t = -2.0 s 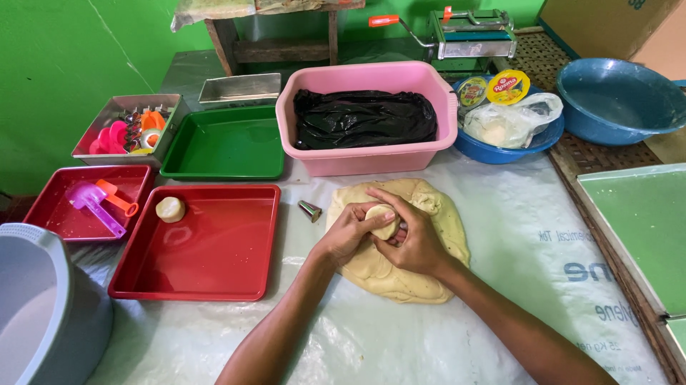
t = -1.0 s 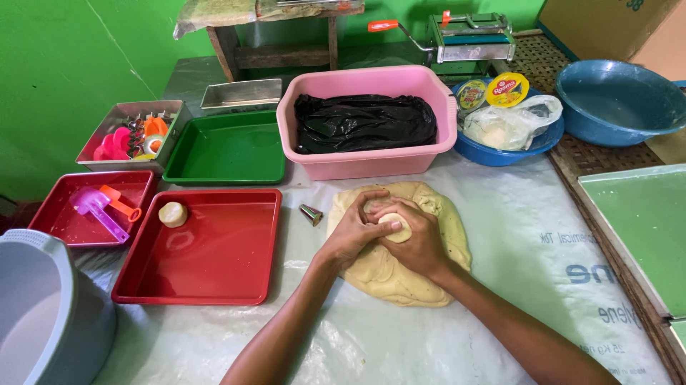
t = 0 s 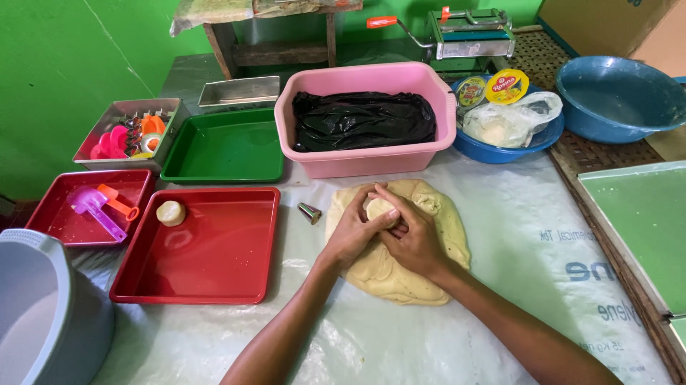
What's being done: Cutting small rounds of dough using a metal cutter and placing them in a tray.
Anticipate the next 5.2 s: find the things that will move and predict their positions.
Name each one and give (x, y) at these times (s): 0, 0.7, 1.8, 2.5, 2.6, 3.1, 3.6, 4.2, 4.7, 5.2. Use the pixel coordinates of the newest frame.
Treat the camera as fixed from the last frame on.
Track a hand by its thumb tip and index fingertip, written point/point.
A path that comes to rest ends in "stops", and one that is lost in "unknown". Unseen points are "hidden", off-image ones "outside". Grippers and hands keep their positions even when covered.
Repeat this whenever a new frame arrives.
small round of pale dough: (382, 213) (380, 210) (390, 226) (390, 205) (393, 204) (380, 201) (378, 211) (381, 219) (399, 216) (398, 225)
left hand: (393, 216)/(381, 184) (395, 217)/(385, 184) (389, 216)/(385, 188) (378, 192)/(366, 181) (384, 195)/(376, 178) (371, 187)/(372, 203) (395, 203)/(392, 211) (383, 207)/(380, 184) (392, 221)/(385, 185) (402, 235)/(393, 180)
right hand: (377, 225)/(374, 188) (380, 228)/(375, 186) (365, 230)/(375, 218) (381, 214)/(399, 193) (376, 213)/(395, 192) (381, 221)/(381, 181) (372, 233)/(375, 193) (369, 241)/(375, 196) (382, 223)/(399, 204) (380, 233)/(382, 217)

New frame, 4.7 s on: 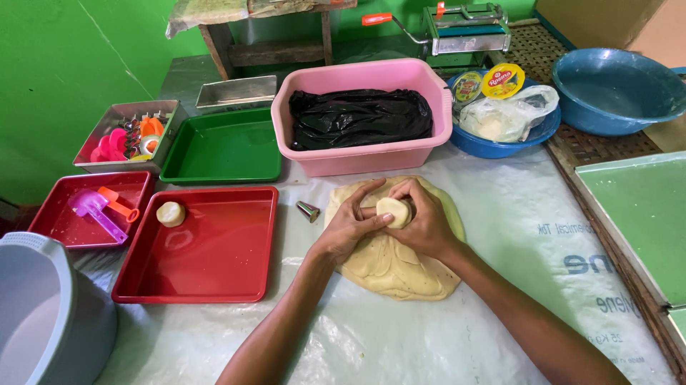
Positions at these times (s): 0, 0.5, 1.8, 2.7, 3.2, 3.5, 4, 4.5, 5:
small round of pale dough: (393, 213) (392, 221) (384, 224) (390, 223) (391, 224) (390, 223) (390, 216) (393, 219) (397, 219)
left hand: (387, 218)/(379, 183) (396, 231)/(386, 177) (385, 217)/(379, 184) (394, 229)/(384, 184) (381, 210)/(378, 182) (378, 210)/(375, 185) (397, 234)/(384, 178) (397, 235)/(383, 176) (389, 210)/(384, 183)
right hand: (376, 220)/(392, 201) (375, 230)/(376, 214) (368, 233)/(371, 204) (370, 233)/(369, 211) (366, 229)/(374, 214) (367, 229)/(371, 211) (373, 224)/(377, 205) (377, 229)/(373, 205) (374, 228)/(383, 211)

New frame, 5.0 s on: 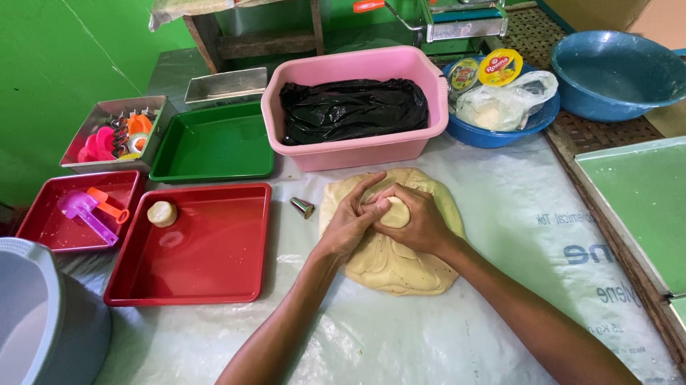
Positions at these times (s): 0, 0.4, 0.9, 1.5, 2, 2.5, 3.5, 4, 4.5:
small round of pale dough: (393, 213) (397, 212) (385, 205) (385, 217) (389, 222) (388, 210) (393, 211) (382, 206) (375, 195)
left hand: (384, 203)/(380, 176) (376, 203)/(377, 183) (375, 196)/(373, 175) (396, 223)/(379, 170) (391, 213)/(376, 170) (394, 217)/(375, 169) (393, 211)/(378, 173) (374, 198)/(366, 176) (394, 209)/(375, 170)
right hand: (370, 222)/(378, 205) (370, 219)/(381, 203) (369, 218)/(372, 193) (367, 226)/(363, 204) (365, 233)/(362, 207) (371, 220)/(378, 200) (379, 215)/(378, 204) (367, 222)/(367, 190) (377, 215)/(373, 179)

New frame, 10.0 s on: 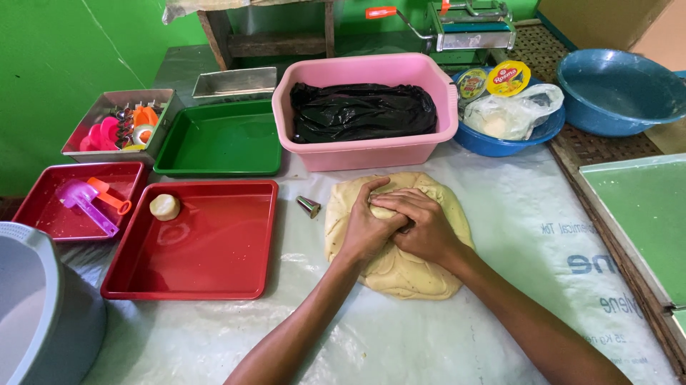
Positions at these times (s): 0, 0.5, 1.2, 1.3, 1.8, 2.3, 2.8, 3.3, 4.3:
left hand: (409, 219)/(387, 180) (410, 218)/(389, 179) (411, 221)/(388, 176) (403, 218)/(383, 173) (378, 192)/(358, 166) (388, 204)/(371, 173) (386, 207)/(371, 175) (397, 213)/(377, 171) (403, 227)/(381, 170)
right hand: (378, 221)/(373, 204) (378, 220)/(374, 203) (380, 226)/(375, 188) (377, 236)/(374, 189) (373, 226)/(376, 191) (378, 221)/(381, 187) (378, 224)/(383, 194) (380, 216)/(385, 193) (383, 219)/(378, 194)

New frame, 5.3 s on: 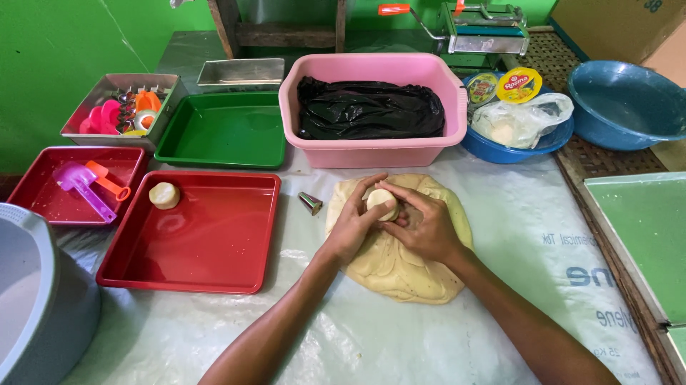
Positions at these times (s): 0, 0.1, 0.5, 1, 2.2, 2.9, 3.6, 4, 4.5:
small round of pale dough: (382, 203) (382, 201) (392, 213) (394, 211) (391, 205) (392, 208) (390, 204) (397, 212) (397, 216)
left hand: (391, 204)/(387, 174) (387, 210)/(378, 176) (401, 221)/(384, 172) (401, 221)/(386, 173) (403, 214)/(386, 173) (379, 189)/(388, 172) (399, 211)/(385, 172) (402, 224)/(387, 172) (398, 219)/(385, 176)

